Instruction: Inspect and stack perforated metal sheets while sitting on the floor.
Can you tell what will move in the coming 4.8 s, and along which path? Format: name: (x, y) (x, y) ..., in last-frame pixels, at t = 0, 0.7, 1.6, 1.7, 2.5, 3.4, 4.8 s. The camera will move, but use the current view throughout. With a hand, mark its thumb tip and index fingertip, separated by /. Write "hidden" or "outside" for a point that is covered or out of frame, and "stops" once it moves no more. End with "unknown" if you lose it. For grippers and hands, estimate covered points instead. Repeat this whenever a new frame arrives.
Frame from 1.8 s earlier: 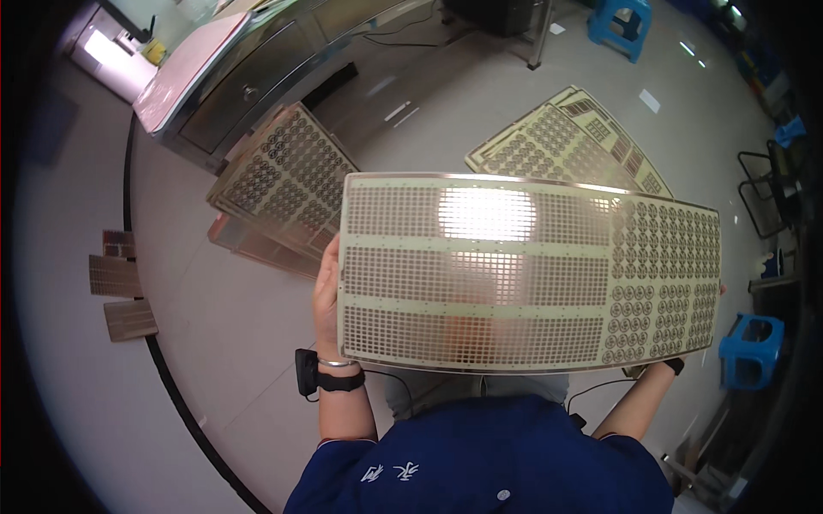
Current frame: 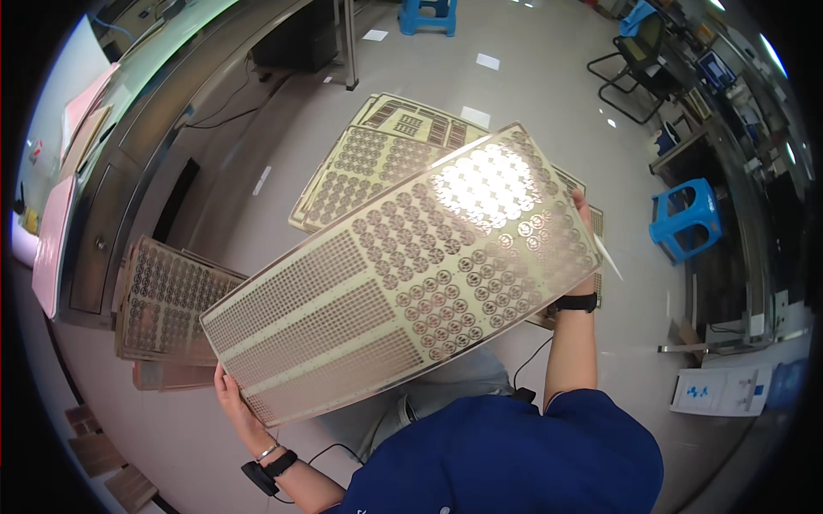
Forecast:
perforated metal sheet: (401, 276) (381, 284) (373, 295) (376, 291) (355, 308) (245, 320) (165, 310)
perforated metal sheet: (373, 173) (373, 173) (373, 173) (373, 173) (373, 173) (373, 173) (433, 245)
white pen-like tool: (607, 257) (611, 237) hidden hidden (547, 146) (363, 324) (590, 267)
left hand: (226, 376)/(224, 360) (207, 388)/(211, 373) (209, 388)/(204, 365) (211, 391)/(206, 365) (237, 373)/(242, 356) (257, 364)/(259, 350) (286, 259)/(294, 249)
right hand: (575, 198)/(552, 191) (567, 211)/(552, 203) (579, 192)/(532, 179) (572, 190)/(527, 177) (547, 185)/(544, 176) (307, 294)/(288, 285) (591, 256)/(596, 241)

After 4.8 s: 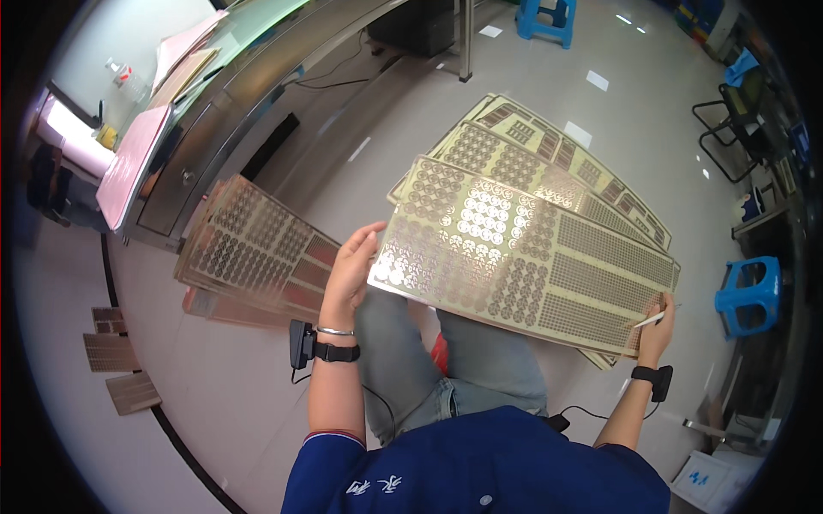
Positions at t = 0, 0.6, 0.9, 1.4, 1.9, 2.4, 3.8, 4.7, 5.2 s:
perforated metal sheet: (521, 257) (491, 270) (458, 274) (443, 289) (479, 285) (458, 281) (419, 303) (436, 293) (496, 271)
white pen-like tool: (653, 317) (681, 304) (680, 297) (680, 295) (669, 301) (673, 294) hidden hidden hidden
left hand: (375, 233)/(385, 225) (339, 279)/(348, 266) (304, 291)/(313, 279) (277, 312)/(283, 301) (267, 318)/(275, 312) (251, 319)/(260, 312) (289, 313)/(298, 285) (285, 318)/(286, 294) (282, 318)/(283, 299)
right hand: (657, 307)/(666, 293) (680, 293)/(681, 285) (677, 279)/(674, 267) (668, 265)/(666, 248) (656, 266)/(651, 244) (661, 263)/(661, 242) (682, 268)/(675, 252) (681, 265)/(672, 241) (671, 236)/(647, 222)

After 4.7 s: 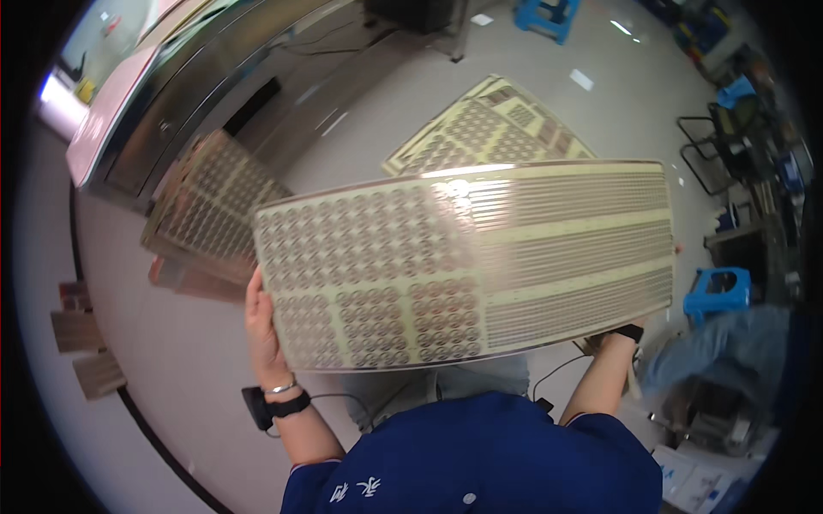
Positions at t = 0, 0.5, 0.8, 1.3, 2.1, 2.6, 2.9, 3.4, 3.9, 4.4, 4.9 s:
perforated metal sheet: (473, 263) (531, 243) (516, 247) (346, 272) (238, 223) (230, 202) stops
perforated metal sheet: (473, 141) (473, 141) (473, 141) (473, 141) (473, 141) (551, 202) (546, 192) (546, 192) (535, 205) (538, 213) (543, 229)
white pen-like tool: hidden hidden hidden (427, 301) (593, 278) (618, 302) (609, 285) (661, 292) (680, 288) (674, 275) hidden
left hand: (263, 292)/(263, 265) (257, 292)/(257, 271) (261, 306)/(263, 283) (295, 321)/(308, 301) (264, 260)/(270, 254) (415, 156)/(408, 139) (374, 147)/(375, 143) (332, 175)/(337, 168) (272, 222)/(275, 216) (255, 234)/(260, 228) (232, 236)/(237, 225)
right hand: (668, 262)/(660, 238) (664, 232)/(644, 216) (639, 216)/(635, 207) (393, 276)/(391, 272) (592, 238)/(584, 233) (630, 289)/(638, 279) (623, 270)/(628, 257) (658, 272)/(658, 264) (671, 253)/(668, 238) (663, 237)/(661, 220) (691, 247)/(692, 231)

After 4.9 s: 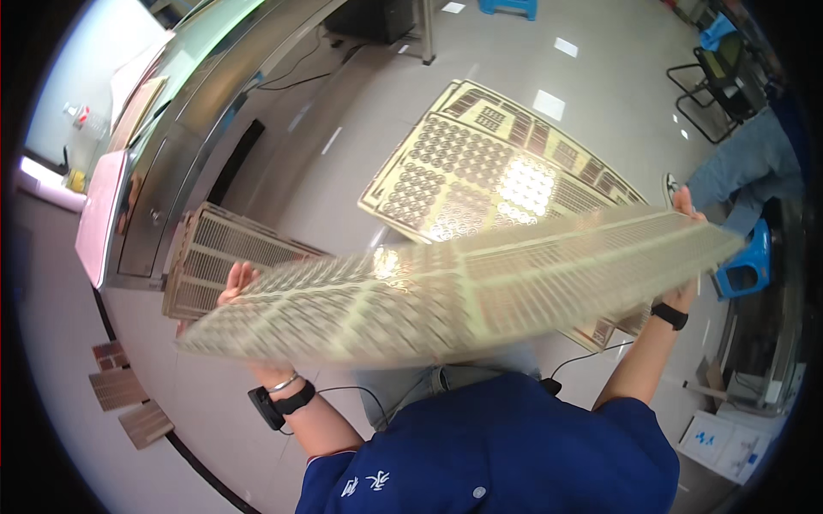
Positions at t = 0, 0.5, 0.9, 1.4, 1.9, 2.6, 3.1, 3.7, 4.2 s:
perforated metal sheet: (463, 289) (458, 258) (462, 257) (499, 239) (517, 230) (498, 234) (459, 297) (436, 254) (442, 258)
left hand: (235, 301)/(237, 291) (290, 284)/(290, 263) (297, 291)/(294, 268) (290, 298)/(284, 279) (285, 302)/(279, 283) (280, 303)/(270, 287) (247, 319)/(249, 309) (274, 301)/(266, 290) (267, 318)/(263, 294)
right hand: (688, 226)/(688, 209) (701, 250)/(691, 224) (700, 248)/(690, 223) (687, 225)/(666, 200) (661, 204)/(656, 188) (666, 202)/(649, 185) (699, 221)/(694, 207) (687, 235)/(677, 208) (672, 206)/(644, 187)

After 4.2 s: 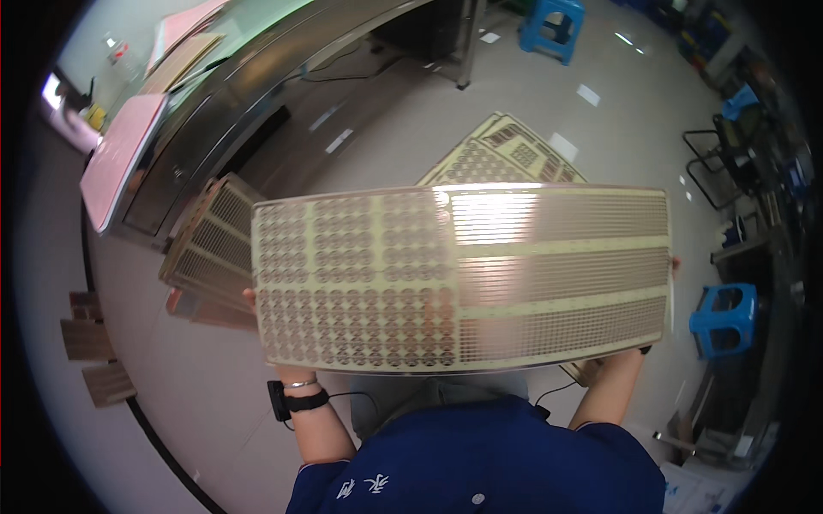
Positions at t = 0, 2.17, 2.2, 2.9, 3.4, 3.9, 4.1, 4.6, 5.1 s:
perforated metal sheet: (463, 279) (233, 249) stops
perforated metal sheet: (478, 167) (538, 243) (538, 245) (506, 248) (498, 251) (495, 251) (475, 262) (462, 268) (455, 328)
white pen-like tool: hidden (654, 330) (654, 335) (619, 314) (613, 307) (635, 311) (649, 305) (661, 300) (665, 303)
left hand: (268, 306)/(269, 281) (327, 243)/(329, 231) (337, 232)/(340, 218) (364, 239)/(364, 226) (358, 240)/(357, 231) (340, 261)/(342, 241) (319, 270)/(322, 251) (262, 289)/(268, 282) (252, 299)/(255, 288)
right hand: (671, 265)/(648, 244) (656, 312)/(658, 303) (655, 321)/(659, 313) (626, 312)/(636, 297) (623, 299)/(629, 286) (637, 301)/(642, 289) (644, 294)/(645, 285) (650, 277)/(650, 260) (690, 280)/(690, 257)

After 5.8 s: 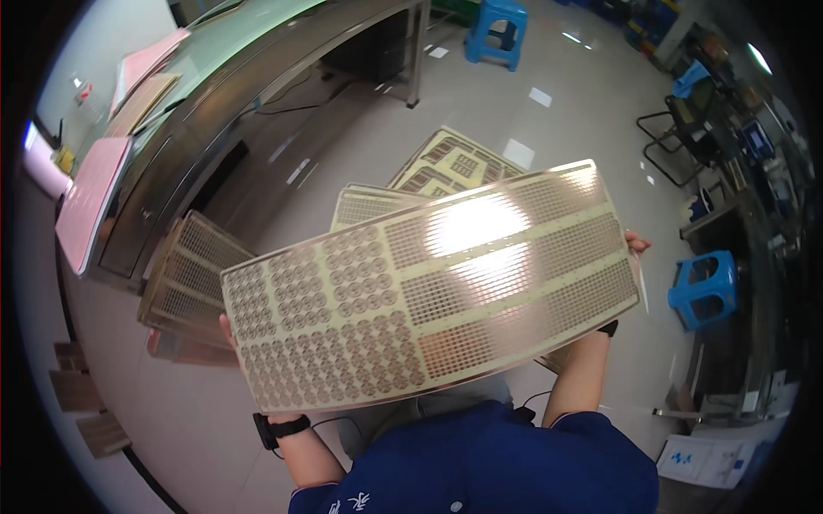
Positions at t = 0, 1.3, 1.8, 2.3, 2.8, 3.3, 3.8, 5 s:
perforated metal sheet: (431, 289) (252, 339) (235, 288) (194, 291) stops
perforated metal sheet: (379, 206) (379, 206) (379, 206) (440, 254) (447, 266) (425, 266) (432, 290) (278, 334)
white pen-like tool: (639, 283) (242, 347) (454, 251) (571, 299) (614, 288) (652, 283) hidden (286, 315)
left hand: (225, 328)/(241, 295) (285, 361)/(289, 346) (263, 342)/(277, 336) (313, 244)/(319, 235) (298, 270)/(300, 254) (225, 308)/(226, 294) (240, 330)/(234, 307) (290, 351)/(293, 337)
right hand: (642, 240)/(645, 247) (258, 338)/(250, 337) (435, 232)/(436, 230) (580, 286)/(586, 277) (609, 275)/(610, 267) (635, 253)/(630, 244) (641, 249)/(616, 231) (283, 313)/(269, 314)

